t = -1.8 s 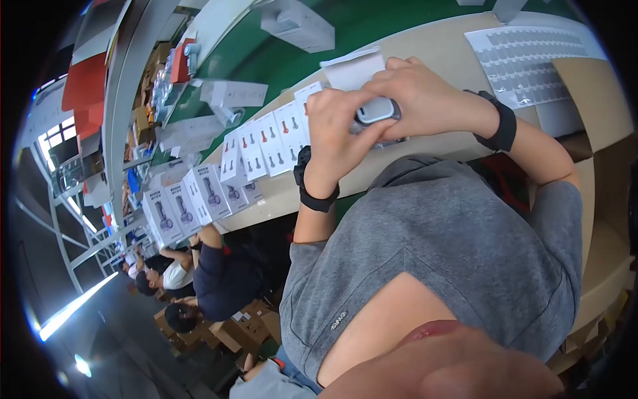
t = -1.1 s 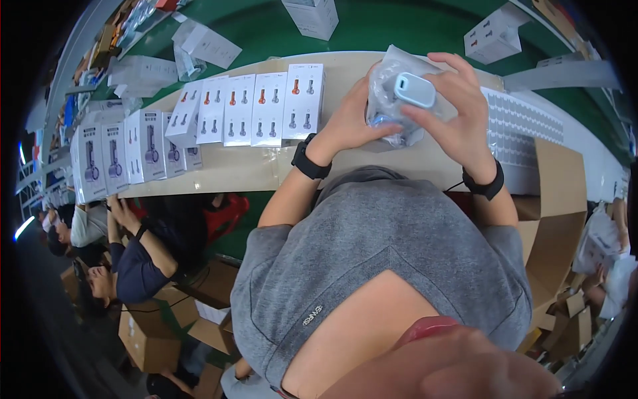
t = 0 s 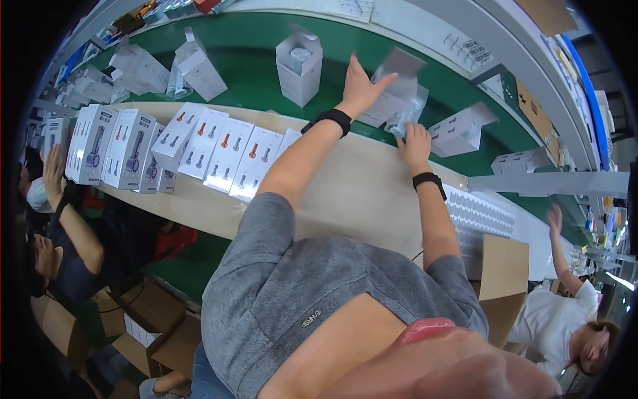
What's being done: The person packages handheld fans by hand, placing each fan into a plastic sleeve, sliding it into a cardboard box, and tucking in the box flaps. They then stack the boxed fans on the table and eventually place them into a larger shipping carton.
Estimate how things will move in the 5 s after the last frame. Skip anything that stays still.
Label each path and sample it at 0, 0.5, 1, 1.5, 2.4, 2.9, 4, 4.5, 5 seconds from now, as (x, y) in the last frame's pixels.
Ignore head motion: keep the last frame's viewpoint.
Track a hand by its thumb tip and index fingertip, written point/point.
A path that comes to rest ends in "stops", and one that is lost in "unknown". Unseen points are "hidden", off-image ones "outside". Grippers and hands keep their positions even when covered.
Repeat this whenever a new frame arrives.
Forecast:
white fan box: (389, 90) (375, 96) stops
light blue fan in plastic sleeve: (409, 112) (401, 118) (393, 192) stops
white fan box: (289, 142) (300, 165) (301, 174) (346, 225) (335, 251) (377, 240) (395, 252) (389, 239) (395, 236)
left hand: (386, 73)/(357, 52) (304, 197)/(297, 181) (304, 209)/(285, 187) (325, 247)/(309, 172) (346, 247)/(373, 216) (360, 252)/(354, 199) (374, 235)/(382, 228) (352, 224)/(364, 213) (349, 221)/(357, 208)
right hand: (401, 133)/(410, 120) (395, 140)/(404, 117) (322, 193)/(294, 166) (356, 245)/(336, 198) (372, 245)/(365, 206) (417, 259)/(425, 206) (389, 266)/(391, 256) (381, 236)/(376, 217) (394, 241)/(396, 240)

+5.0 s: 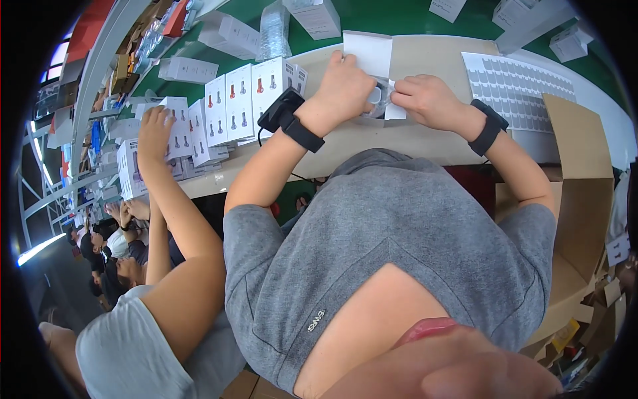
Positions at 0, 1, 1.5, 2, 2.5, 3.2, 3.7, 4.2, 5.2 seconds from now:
white fan box: (373, 82) (346, 63) outside (285, 39) stops
white fan box: (271, 88) (271, 88) (271, 88) (285, 116) (307, 106) (340, 129) (370, 122) (357, 104) (341, 118)
left hand: (358, 105)/(361, 91) (358, 86)/(341, 57) (285, 129)/(249, 104) (289, 116)/(269, 93) (325, 134)/(278, 71) (359, 156)/(350, 94) (367, 156)/(369, 95) (344, 106)/(339, 97) (339, 136)/(340, 113)
right hand: (407, 104)/(405, 100) (366, 105)/(366, 29) outside (312, 122)/(266, 85) (349, 105)/(320, 45) (381, 132)/(340, 91) (424, 101)/(402, 80) (398, 52)/(389, 44) (367, 133)/(351, 120)

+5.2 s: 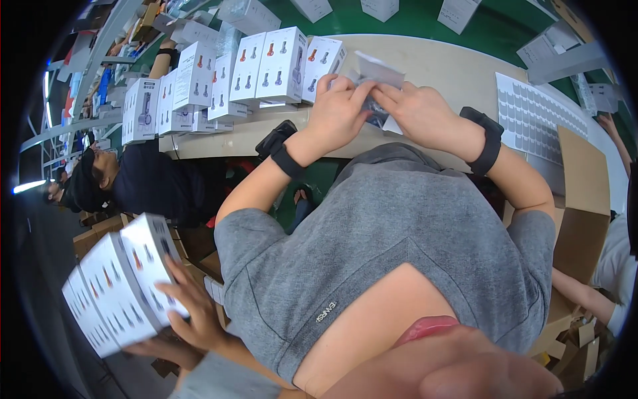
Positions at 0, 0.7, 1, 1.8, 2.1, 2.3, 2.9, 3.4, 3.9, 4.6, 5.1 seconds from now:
white fan box: (377, 95) (403, 104) (402, 98) (402, 86) (397, 96) (399, 98) (398, 91) (375, 76) (396, 49) outside outside
white fan box: (155, 264) (155, 264) (155, 264) (155, 264) (155, 264) (155, 264) (155, 264) (155, 264) (155, 264) (277, 48) (343, 50)
left hand: (371, 112)/(377, 90) (391, 110)/(388, 100) (390, 107)/(389, 98) (396, 110)/(387, 91) (395, 115)/(392, 96) (396, 114)/(393, 99) (383, 115)/(383, 95) (343, 129)/(339, 97) (361, 56)/(353, 16) (287, 69)/(262, 41) (369, 80)/(319, 39)
right hand: (399, 114)/(386, 99) (421, 126)/(421, 124) (416, 120)/(415, 117) (438, 96)/(412, 88) (419, 118)/(413, 109) (420, 123)/(418, 114) (428, 116)/(424, 104) (409, 128)/(403, 102) (402, 75)/(399, 20) (368, 54)/outside (367, 84)/(361, 10)

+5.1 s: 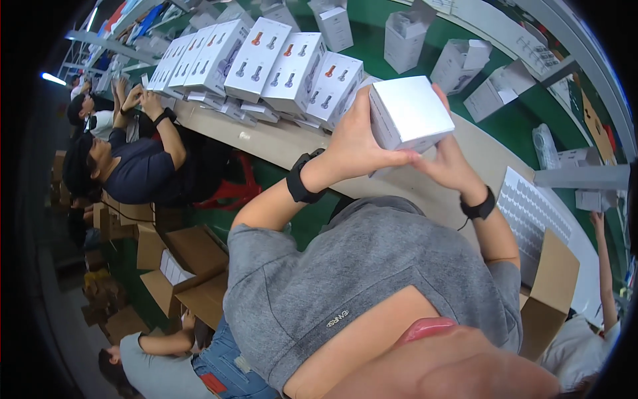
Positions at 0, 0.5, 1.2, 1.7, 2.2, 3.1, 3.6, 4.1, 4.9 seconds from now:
white fan box: (409, 118) (406, 156) (456, 182) (486, 207) (486, 220) (486, 234) (494, 233) (538, 276) (499, 98)
left hand: (417, 153)/(389, 93) (409, 177)/(417, 136) (440, 206)/(436, 152) (445, 179)/(422, 180) (451, 213)/(463, 205) (441, 197)/(447, 185) (436, 208)/(447, 194) (425, 205)/(447, 181) (382, 107)/(346, 50)
right hand: (413, 154)/(436, 85) (436, 165)/(428, 126) (471, 181)/(490, 136) (455, 229)/(461, 212) (449, 246)/(451, 238) (465, 224)/(464, 215) (464, 229)/(465, 221) (476, 243)/(483, 239) (474, 100)/(495, 92)

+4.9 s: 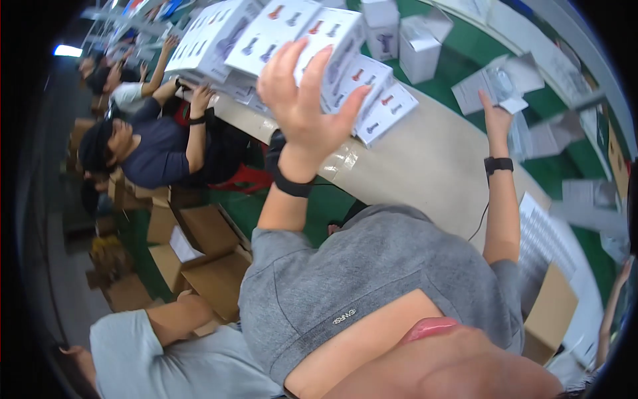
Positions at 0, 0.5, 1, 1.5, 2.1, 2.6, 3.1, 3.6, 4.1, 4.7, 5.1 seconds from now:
white fan box: (490, 88) (549, 149) (549, 149) (549, 149) hidden hidden hidden hidden hidden hidden hidden
white fan box: (271, 38) (246, 52) (467, 158) (437, 166) (435, 201) (472, 195) (476, 194) (483, 191) (480, 204) (478, 195) (474, 197)
left hand: (375, 90)/(342, 46) (283, 60)/(211, 47) (428, 225)/(477, 90) (445, 185)/(464, 147) (427, 213)/(453, 174) (453, 218)/(467, 171) (464, 159)/(454, 165) (467, 200)/(477, 192) (458, 198)/(466, 198) (452, 195)/(461, 187) (452, 201)/(466, 177)
right hand: (478, 94)/(500, 88) (472, 123)/(499, 101) (447, 213)/(477, 134) (476, 185)/(484, 152) (471, 222)/(474, 187) (499, 193)/(499, 179) (460, 224)/(466, 205) (465, 219)/(469, 200) (468, 235)/(473, 230) (472, 209)/(474, 200) (471, 218)/(471, 211)

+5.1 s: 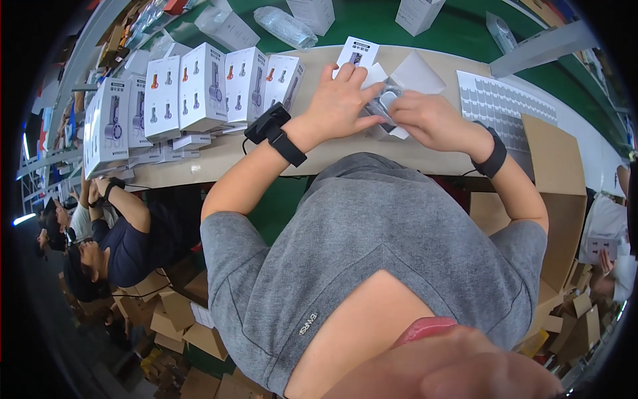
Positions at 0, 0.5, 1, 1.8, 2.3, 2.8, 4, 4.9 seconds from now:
white fan box: (394, 100) (417, 99) (432, 111) (444, 23) (431, 6) (415, 1) stops
white fan box: (357, 57) (357, 57) (357, 57) (357, 57) (356, 69) (361, 57) (374, 140) (386, 132)
left hand: (381, 119)/(379, 89) (416, 130)/(411, 85) (432, 137)/(452, 111) (450, 65)/outside (367, 105)/(337, 69) (341, 47)/(312, 9) (356, 153)/(384, 116) (377, 146)/(395, 110)
right hand: (408, 122)/(404, 115) (421, 116)/(424, 101) (447, 143)/(458, 123) (437, 86)/(451, 41) (416, 24)/(447, 11) (379, 108)/(371, 47) (388, 167)/(388, 133) (404, 148)/(407, 126)

